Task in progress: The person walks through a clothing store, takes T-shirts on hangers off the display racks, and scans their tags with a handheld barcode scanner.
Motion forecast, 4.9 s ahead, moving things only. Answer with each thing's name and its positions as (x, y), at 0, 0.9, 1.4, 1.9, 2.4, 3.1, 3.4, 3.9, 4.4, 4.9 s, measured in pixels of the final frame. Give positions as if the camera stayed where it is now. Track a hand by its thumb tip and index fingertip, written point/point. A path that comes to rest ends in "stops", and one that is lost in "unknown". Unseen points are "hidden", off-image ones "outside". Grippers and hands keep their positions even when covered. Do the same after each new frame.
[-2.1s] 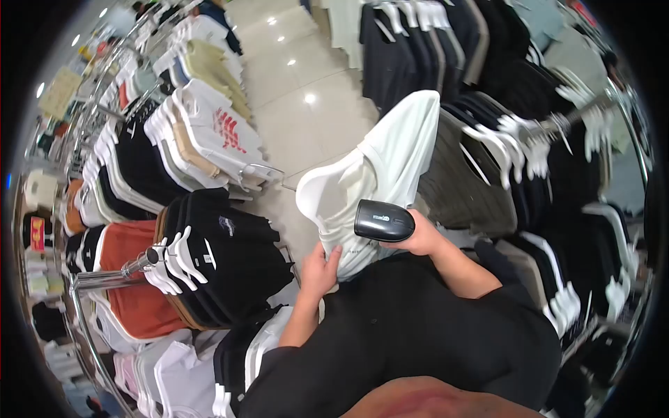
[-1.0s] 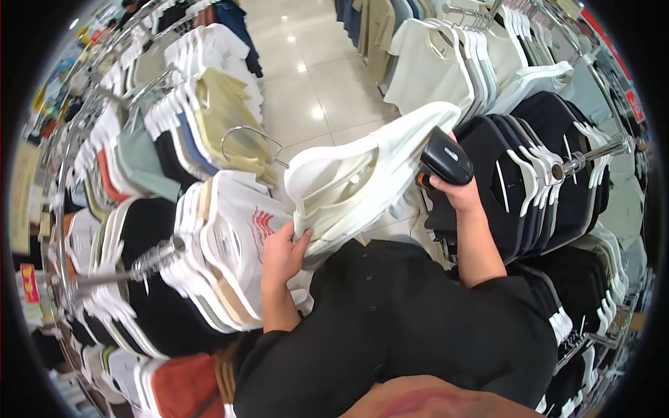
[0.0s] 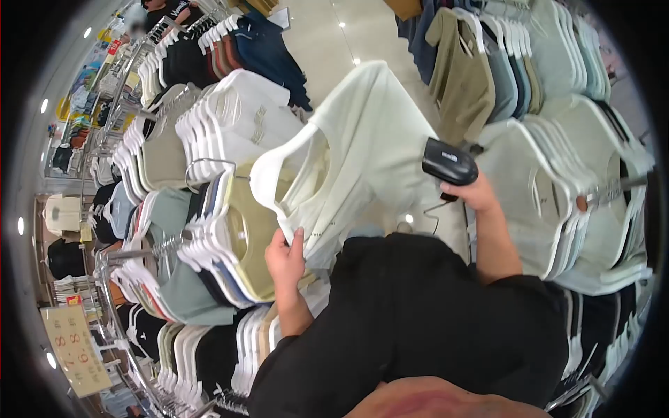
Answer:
black handheld barcode scanner: (450, 163) (369, 9) outside outside outside outside outside outside (420, 63) (401, 324)
cream T-shirt on white hanger: (350, 162) (342, 35) (317, 8) outside outside outside outside outside (420, 17) (512, 203)
left hand: (298, 229)/(296, 231) (302, 56)/(302, 58) (288, 19)/(287, 21) (283, 9)/(282, 11) (280, 7)/(278, 10) (270, 2)/outside outside (312, 10)/outside (346, 40)/(359, 21) (425, 123)/(433, 127)
right hand: (441, 187)/(440, 162) (360, 18)/(364, 11) outside outside outside outside outside outside (393, 64)/(431, 59) (398, 289)/(427, 321)

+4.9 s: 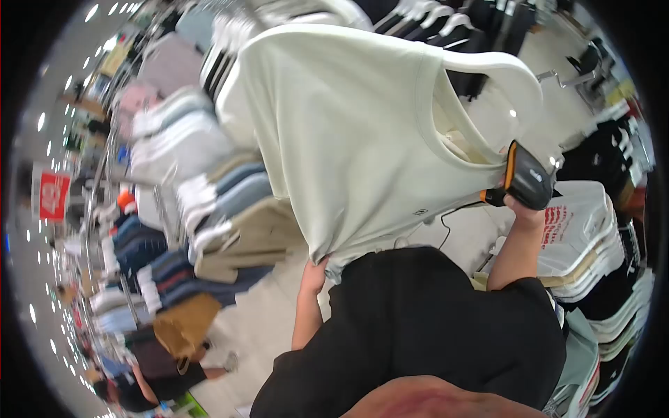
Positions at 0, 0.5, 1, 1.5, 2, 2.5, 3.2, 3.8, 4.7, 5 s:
black handheld barcode scanner: (527, 178) (553, 169) (544, 116) (569, 90) (609, 108) (598, 88) (600, 77) (604, 58) (571, 13) outside
cream T-shirt on white hanger: (366, 141) (483, 116) (489, 84) (527, 69) (566, 77) (581, 65) (581, 49) (581, 38) (554, 6) outside
left hand: (329, 255)/(327, 246) (409, 126)/(396, 96) (457, 80)/(453, 63) (488, 58)/(489, 52) (537, 48)/(533, 45) (556, 43)/(552, 42) (558, 30)/(554, 29) (565, 25)/(562, 24) (543, 3)/outside outside
right hand: (507, 199)/(512, 158) (547, 175)/(552, 164) (544, 123)/(543, 113) (571, 95)/(569, 89) (603, 103)/(606, 101) (595, 88)/(595, 86) (595, 75)/(598, 76) (600, 56)/(602, 56) (571, 14)/(569, 13) outside

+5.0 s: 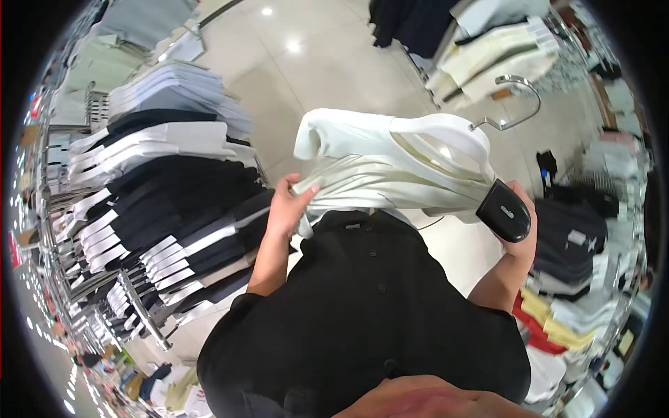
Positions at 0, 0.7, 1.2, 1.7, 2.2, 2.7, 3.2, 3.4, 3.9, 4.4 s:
black handheld barcode scanner: (504, 212) outside outside outside outside outside (129, 25) (112, 39) (109, 41) (112, 47)
cream T-shirt on white hanger: (382, 167) (311, 23) outside outside outside (153, 6) (132, 43) (120, 51) (129, 74) (212, 169)
left hand: (315, 188)/(298, 177) (274, 63)/(278, 67) (242, 36)/(243, 37) (192, 14)/(170, 29) (161, 16)/(154, 23) (147, 24)/(142, 29) (136, 50)/(134, 56) (132, 53)/(131, 57) (140, 60)/(144, 60) (131, 59)/(127, 58)
right hand: (490, 215)/(497, 198) outside outside outside outside outside (132, 22)/(128, 29) (114, 39)/(111, 43) (113, 38)/(110, 44) (116, 42)/(113, 48)

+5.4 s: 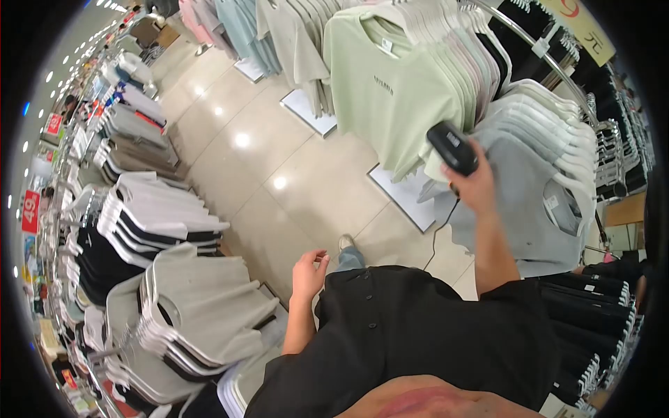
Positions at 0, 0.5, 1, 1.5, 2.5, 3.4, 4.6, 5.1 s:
black handheld barcode scanner: (453, 148) (415, 73) (421, 70) (418, 81) (217, 183) (217, 59) (181, 26) (180, 33)
light green printed T-shirt on white hanger: (389, 94) (385, 97) (374, 90) (341, 128) (254, 90) (223, 137) (224, 85) (217, 91)
left hand: (328, 258)/(324, 253) (298, 215)/(296, 212) (310, 165)/(308, 161) (273, 73)/(267, 53) (124, 147)/(122, 146) (136, 157)/(139, 161) (146, 90)/(146, 91) (153, 99)/(155, 101)
right hand: (444, 165)/(460, 137) (412, 89)/(425, 78) (419, 83)/(426, 66) (416, 92)/(410, 74) (223, 191)/(222, 181) (218, 68)/(213, 65) (178, 30)/(179, 32) (178, 34)/(179, 38)

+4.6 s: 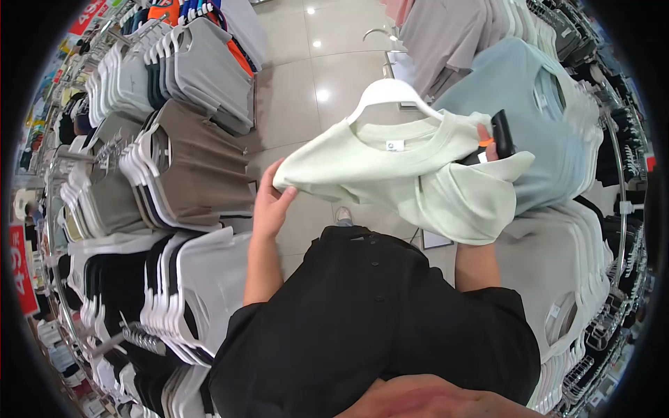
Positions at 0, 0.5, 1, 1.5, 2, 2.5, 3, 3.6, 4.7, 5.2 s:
black handheld barcode scanner: (501, 136) (435, 48) outside outside outside outside outside outside outside outside
light green printed T-shirt on white hanger: (402, 176) (352, 95) (332, 12) outside outside outside outside outside outside outside
left hand: (295, 183)/(286, 161) (283, 130)/(284, 129) (278, 49)/(277, 53) (290, 14)/(289, 18) outside/(273, 1) outside outside outside outside outside
right hand: (491, 141)/(476, 124) (430, 50)/(418, 46) outside outside outside outside outside outside outside outside

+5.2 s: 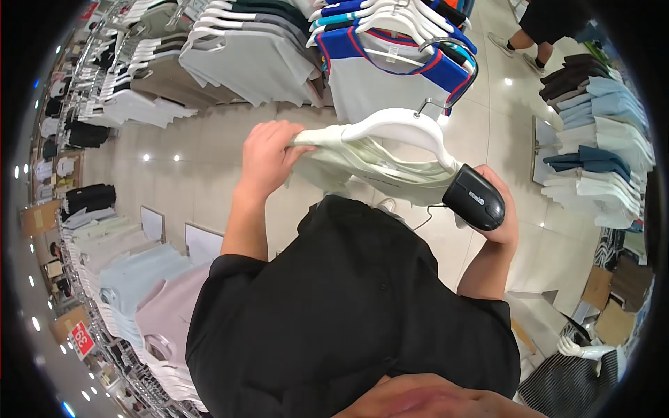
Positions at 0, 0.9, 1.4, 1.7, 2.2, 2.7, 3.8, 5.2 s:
black handheld barcode scanner: (474, 198) (403, 122) (312, 64) (305, 54) (213, 54) (153, 86) (86, 154) (75, 167)
light green printed T-shirt on white hanger: (371, 169) (273, 114) (237, 108) (222, 113) (184, 131) (147, 155) (93, 193) (79, 192)
left hand: (314, 147)/(301, 133) (267, 169)/(268, 152) (229, 165)/(236, 164) (229, 187)/(234, 178) (210, 201)/(213, 197) (183, 213)/(187, 214) (112, 218)/(107, 228) (85, 207)/(85, 211)
right hand: (463, 210)/(464, 191) (382, 160)/(399, 103) (303, 96)/(309, 62) (298, 93)/(302, 50) (219, 79)/(212, 56) (158, 99)/(153, 90) (88, 159)/(88, 156) (76, 170)/(74, 169)

